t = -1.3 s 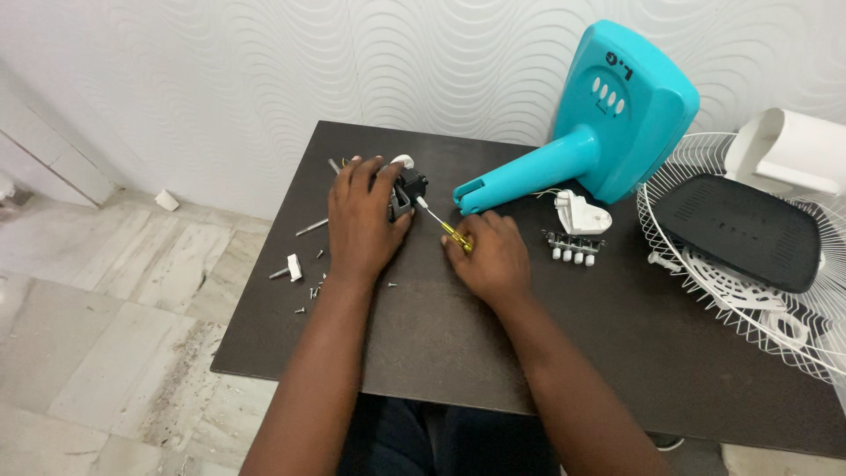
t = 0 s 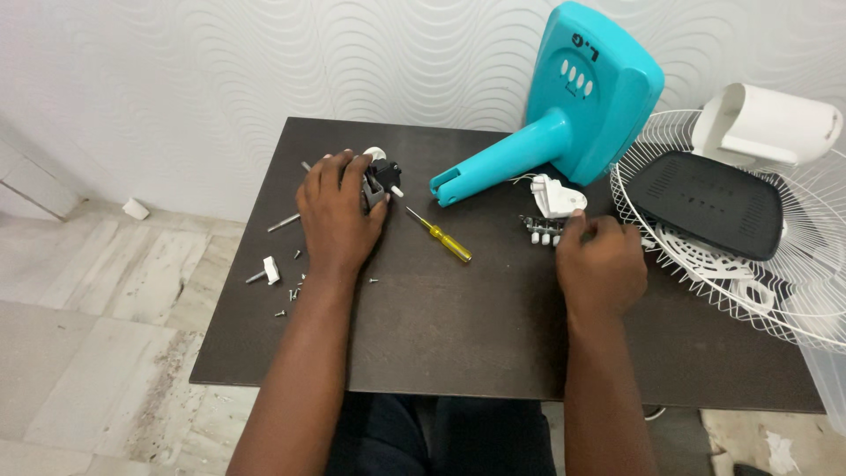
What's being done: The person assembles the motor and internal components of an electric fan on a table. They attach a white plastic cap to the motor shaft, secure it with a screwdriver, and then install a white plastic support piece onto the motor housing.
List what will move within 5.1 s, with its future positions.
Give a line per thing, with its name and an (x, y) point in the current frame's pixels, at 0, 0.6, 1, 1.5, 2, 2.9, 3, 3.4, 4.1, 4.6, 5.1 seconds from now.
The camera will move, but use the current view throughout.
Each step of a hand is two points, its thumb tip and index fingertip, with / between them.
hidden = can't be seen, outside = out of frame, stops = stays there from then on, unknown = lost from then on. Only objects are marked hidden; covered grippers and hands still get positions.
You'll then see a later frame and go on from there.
small white plastic knob with stem: (649, 243) (649, 243) (637, 237) (583, 262) (524, 241) (408, 198) stops
right hand: (577, 217)/(591, 232) (581, 222)/(617, 214) (582, 222)/(619, 233) (525, 270)/(573, 264) (528, 262)/(551, 237) (410, 205)/(404, 177) (408, 211)/(401, 189) (402, 212)/(406, 197) (408, 211)/(413, 195) (404, 211)/(412, 200) (407, 220)/(411, 200)

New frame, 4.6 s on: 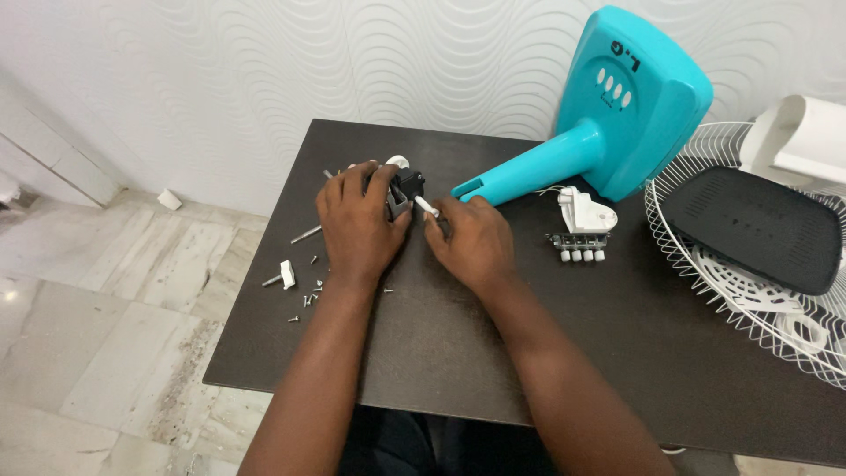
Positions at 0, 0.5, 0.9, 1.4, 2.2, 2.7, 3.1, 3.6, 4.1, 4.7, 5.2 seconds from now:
metal fan motor with black gearbox: (390, 196) (390, 198) (384, 209) stops
left hand: (406, 210)/(391, 165) (412, 200)/(392, 170) (411, 185)/(380, 169) (414, 190)/(402, 180) (412, 188)/(404, 187) stops

